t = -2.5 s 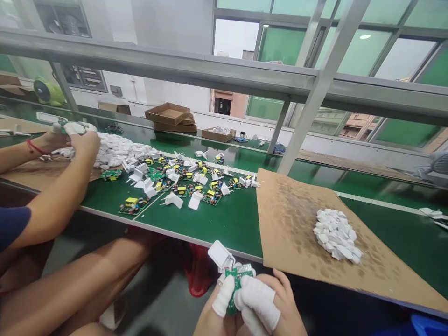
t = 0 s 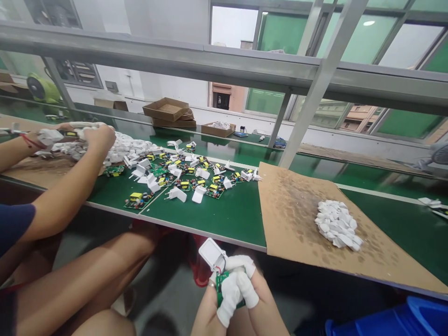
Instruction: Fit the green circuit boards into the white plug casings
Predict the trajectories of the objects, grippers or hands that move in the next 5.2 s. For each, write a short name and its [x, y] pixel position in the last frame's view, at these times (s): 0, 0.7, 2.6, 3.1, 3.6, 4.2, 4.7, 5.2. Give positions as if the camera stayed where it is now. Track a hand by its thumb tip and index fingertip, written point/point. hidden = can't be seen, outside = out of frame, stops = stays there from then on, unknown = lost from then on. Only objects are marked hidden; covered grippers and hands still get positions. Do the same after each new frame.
green circuit board with white plug: [228, 287] [231, 283] hidden [236, 260] [231, 260] [238, 267] [231, 269] [248, 269]
small white pad: hidden hidden [344, 191] [250, 237] [224, 251] hidden hidden hidden
left hand: [230, 284]/[227, 269] [227, 275]/[228, 267] unknown
right hand: [237, 274]/[226, 266] [233, 273]/[225, 265] [351, 195]/[345, 192] [255, 241]/[250, 226] [255, 269]/[257, 237] [232, 280]/[244, 246] [230, 275]/[236, 242] [245, 276]/[251, 241]

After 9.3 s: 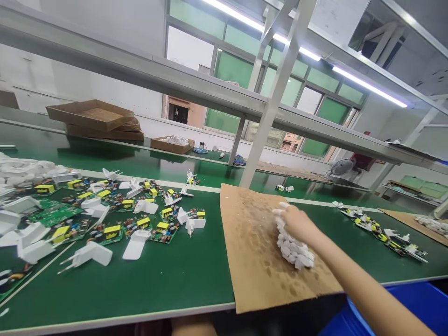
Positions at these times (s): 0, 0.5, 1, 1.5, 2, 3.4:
small white pad: hidden [299, 222] [241, 316] outside hidden hidden
right hand: [278, 225]/[271, 223] [292, 222]/[295, 224] [250, 313]/[245, 281] outside outside outside/[174, 329]

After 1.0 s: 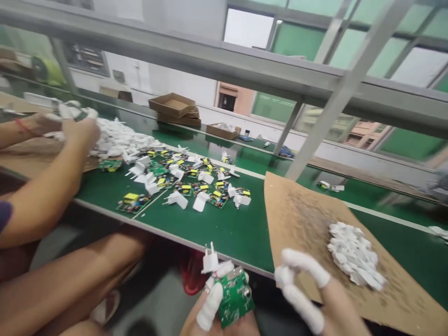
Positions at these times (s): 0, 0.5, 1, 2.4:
green circuit board with white plug: hidden [217, 294] [218, 299] [218, 305]
small white pad: [283, 276] [227, 284] hidden hidden
right hand: [292, 278]/[290, 252] [233, 290]/[227, 276] [229, 271]/[212, 272] [225, 303]/[225, 262]

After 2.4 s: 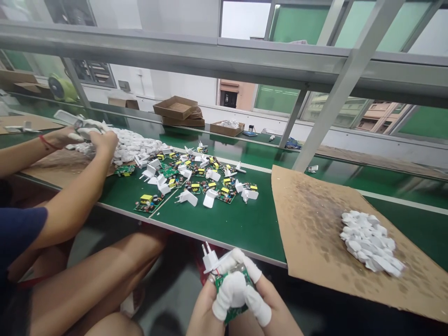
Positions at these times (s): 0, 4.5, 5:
green circuit board with white plug: [232, 290] [253, 279] [251, 279]
right hand: [238, 288]/[237, 253] [254, 269]/[243, 255] [256, 280]/[258, 252]

